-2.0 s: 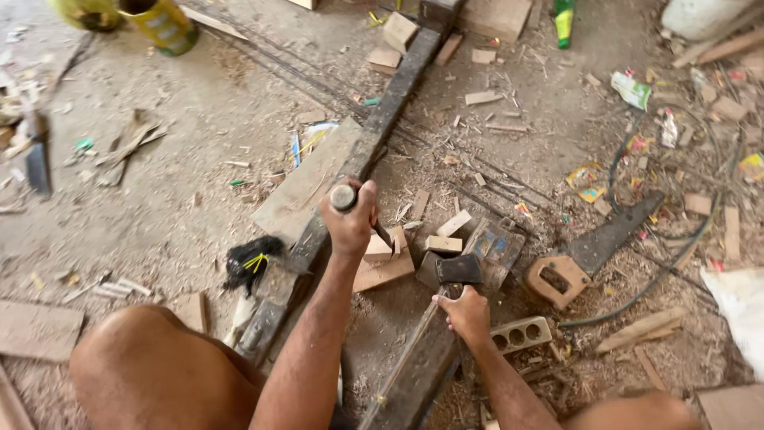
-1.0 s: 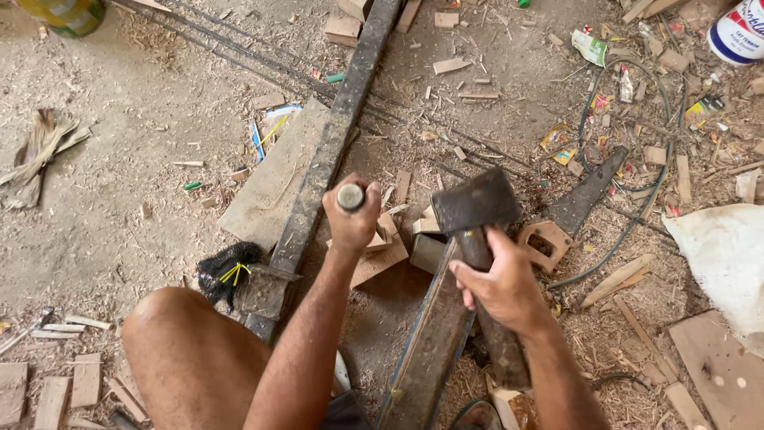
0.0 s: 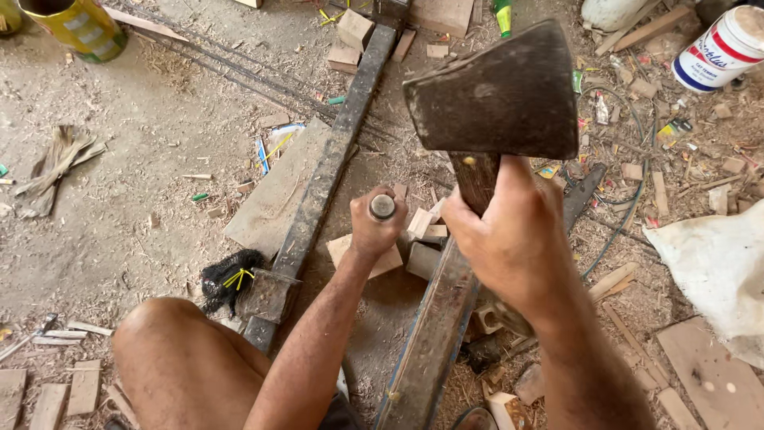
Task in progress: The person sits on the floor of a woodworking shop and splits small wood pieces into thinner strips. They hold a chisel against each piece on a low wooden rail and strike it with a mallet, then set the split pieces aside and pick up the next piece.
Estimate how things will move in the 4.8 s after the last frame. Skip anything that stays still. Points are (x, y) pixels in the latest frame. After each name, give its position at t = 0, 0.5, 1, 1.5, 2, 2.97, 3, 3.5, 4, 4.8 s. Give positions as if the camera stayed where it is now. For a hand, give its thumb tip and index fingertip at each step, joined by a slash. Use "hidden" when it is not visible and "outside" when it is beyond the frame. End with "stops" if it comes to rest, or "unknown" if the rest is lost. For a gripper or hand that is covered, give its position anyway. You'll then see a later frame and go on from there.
chisel with round-ended handle: (382, 211) (387, 210) (376, 220) (374, 226) (373, 235) (344, 223) (340, 227) (330, 241) (334, 244) (341, 240)
hatchet with wooden handle: (487, 149) (467, 166) (395, 207) (393, 214) (395, 220) (448, 284) stops
left hand: (403, 201)/(401, 209) (406, 201)/(403, 206) (401, 205)/(391, 211) (396, 211)/(399, 215) (393, 223)/(393, 216) (362, 201)/(361, 215) (356, 202)/(357, 215) (331, 219)/(334, 231) (335, 223)/(340, 234) (352, 220)/(354, 232)
right hand: (458, 196)/(473, 169) (435, 211)/(444, 213) (408, 232)/(414, 227) (395, 250)/(404, 238) (397, 250)/(399, 220) (429, 295)/(434, 301) stops

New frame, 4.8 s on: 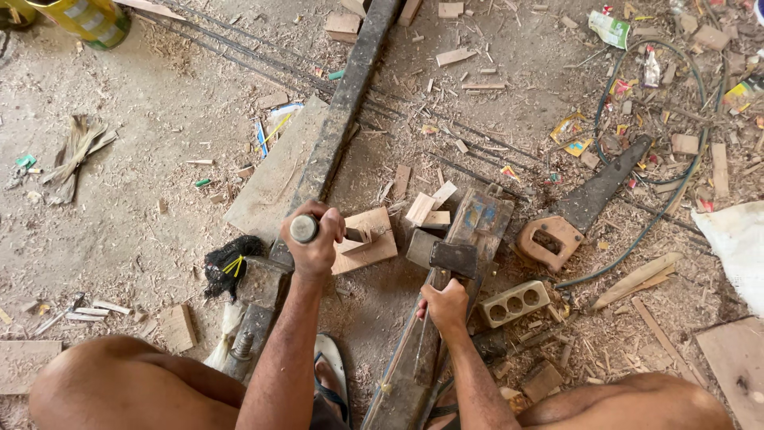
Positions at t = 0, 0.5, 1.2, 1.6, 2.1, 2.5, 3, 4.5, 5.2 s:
chisel with round-ended handle: (320, 231) (337, 216) (336, 219) (334, 225) (328, 221) (336, 228) (338, 241) (243, 207) (293, 234)
hatchet with wooden handle: (445, 272) (397, 179) (320, 219) (327, 234) (351, 221) (323, 242) (333, 242) (404, 295) (428, 303)
small pale wood block: (352, 241) (352, 241) hidden hidden hidden hidden hidden (322, 244) (328, 250)
left hand: (331, 209)/(335, 221) (355, 200)/(352, 211) (359, 208)/(358, 202) (361, 209)/(362, 202) (351, 203)/(351, 200) (362, 210)/(358, 204) (365, 219)/(359, 216) (271, 188)/(271, 204) (307, 212)/(307, 225)
right hand: (425, 284)/(432, 290) (394, 220)/(411, 210) (357, 239)/(367, 219) (361, 244)/(369, 231) (375, 246)/(383, 213) (365, 245)/(368, 229) (372, 248)/(373, 227) (350, 254)/(344, 224) (457, 273)/(488, 283)

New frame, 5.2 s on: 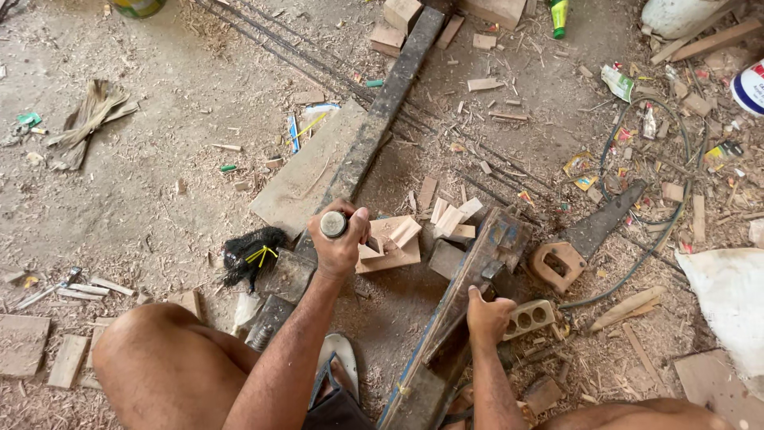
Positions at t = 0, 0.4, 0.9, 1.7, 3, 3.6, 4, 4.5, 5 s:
chisel with round-ended handle: (345, 231) (349, 234) (354, 223) (369, 229) (373, 237) (329, 219) (296, 219) (294, 216) (328, 221)
hatchet with wooden handle: (475, 311) (479, 311) (487, 310) hidden (461, 274) (475, 304) stops
small pale wood block: (371, 248) (371, 248) (371, 248) hidden hidden hidden (340, 256) (353, 238) (372, 248)
left hand: (362, 211)/(359, 224) (367, 214)/(365, 226) (372, 207)/(372, 219) (391, 219)/(389, 226) (395, 224)/(391, 221) (361, 193)/(355, 208) (327, 186)/(322, 207) (322, 184)/(320, 204) (353, 199)/(350, 215)
right hand: (473, 286)/(500, 299) (472, 290)/(496, 300) (473, 282)/(475, 283) (431, 255)/(440, 246) (413, 266)/(420, 252) (457, 305)/(475, 305) (333, 268)/(344, 237) (360, 256)/(344, 223) (382, 255)/(384, 210)

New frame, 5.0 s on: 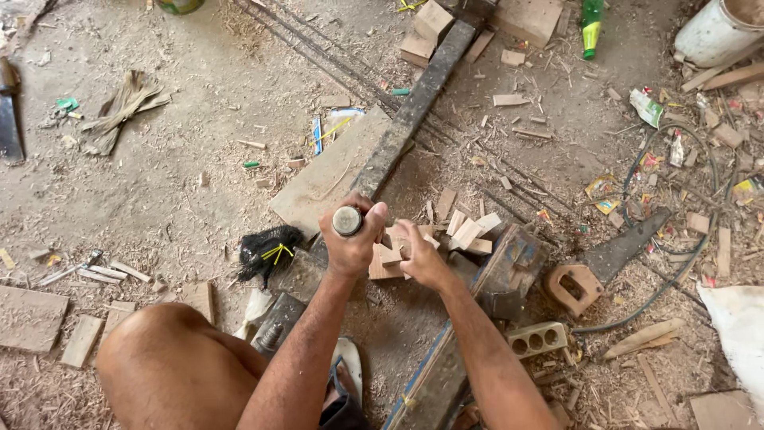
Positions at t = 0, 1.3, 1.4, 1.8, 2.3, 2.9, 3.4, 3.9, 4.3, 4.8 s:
chisel with round-ended handle: (350, 225) (374, 231) (376, 230) (393, 227) (399, 228) (397, 226) (390, 235) (386, 223) (357, 222) (346, 233)
hatchet with wooden handle: (499, 315) (498, 324) (497, 324) (563, 261) (496, 226) (585, 212) (422, 237) (492, 311) (490, 326) (490, 326)
left hand: (376, 205)/(371, 220) (391, 216)/(391, 229) (396, 215)/(394, 229) (411, 213)/(406, 228) (417, 213)/(413, 226) (414, 219)/(409, 228) (413, 230)/(407, 230) (411, 212)/(405, 225) (388, 201)/(380, 215) (371, 212)/(365, 227)
right hand: (397, 263)/(402, 218) (479, 327)/(494, 337) (481, 321)/(490, 332) (502, 270)/(506, 261) (471, 261)/(477, 252) (492, 226)/(502, 220) (426, 256)/(429, 247) (471, 292)/(477, 288) (402, 286)/(418, 263) (391, 269)/(393, 240)

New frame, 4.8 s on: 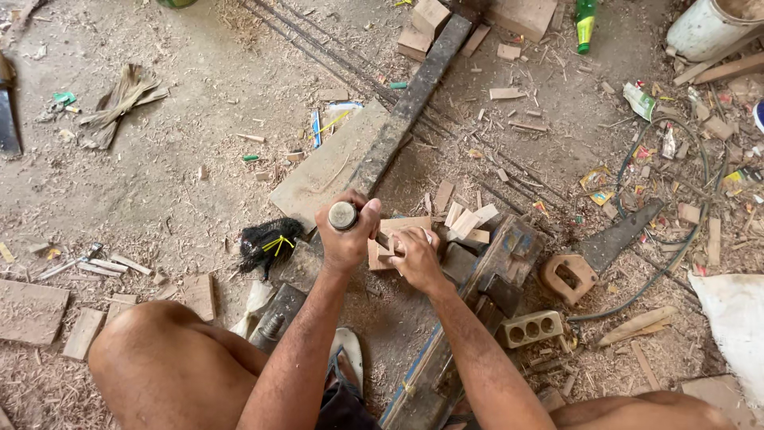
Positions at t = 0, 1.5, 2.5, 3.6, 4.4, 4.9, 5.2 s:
chisel with round-ended handle: (347, 220) (366, 221) (386, 219) hidden (384, 224) (391, 225) (395, 215)
hatchet with wooden handle: (489, 311) (488, 314) (473, 205) hidden (429, 226) (457, 258) (477, 323)
left hand: (372, 199)/(366, 214) (387, 210)/(385, 222) (401, 211)/(398, 216) unknown
right hand: (390, 259)/(392, 231) (473, 300)/(472, 300) (443, 233)/(453, 229) unknown

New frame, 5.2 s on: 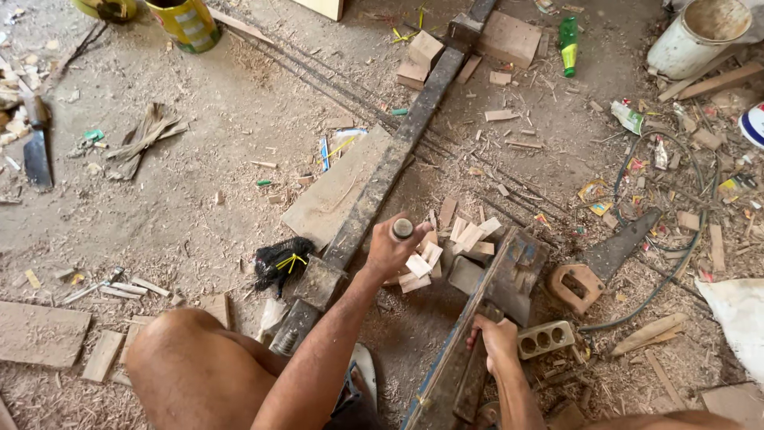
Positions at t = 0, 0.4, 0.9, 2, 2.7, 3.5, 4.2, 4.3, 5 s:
chisel with round-ended handle: (402, 231) (378, 226) (353, 240) (362, 243) (374, 238) (382, 236) (385, 249) (378, 244) (404, 242)
hatchet with wooden handle: (487, 332) (486, 337) (483, 338) (484, 336) (509, 263) (416, 202) (417, 234) (432, 227) (478, 327)
left hand: (430, 226)/(414, 237) (402, 215)/(395, 232) (365, 216)/(362, 232) (375, 223)/(375, 235) (392, 220)/(388, 235) (406, 225)/(403, 235) (401, 234)/(399, 236) (400, 231)/(397, 240) (421, 231)/(412, 240)
right hand: (474, 316)/(477, 327) (474, 323)/(476, 332) (473, 325)/(473, 332) (473, 325)/(472, 331) (480, 274)/(486, 275) (420, 243)/(423, 232) (420, 267)/(428, 258) (432, 270)/(443, 262) (427, 278)/(439, 277)

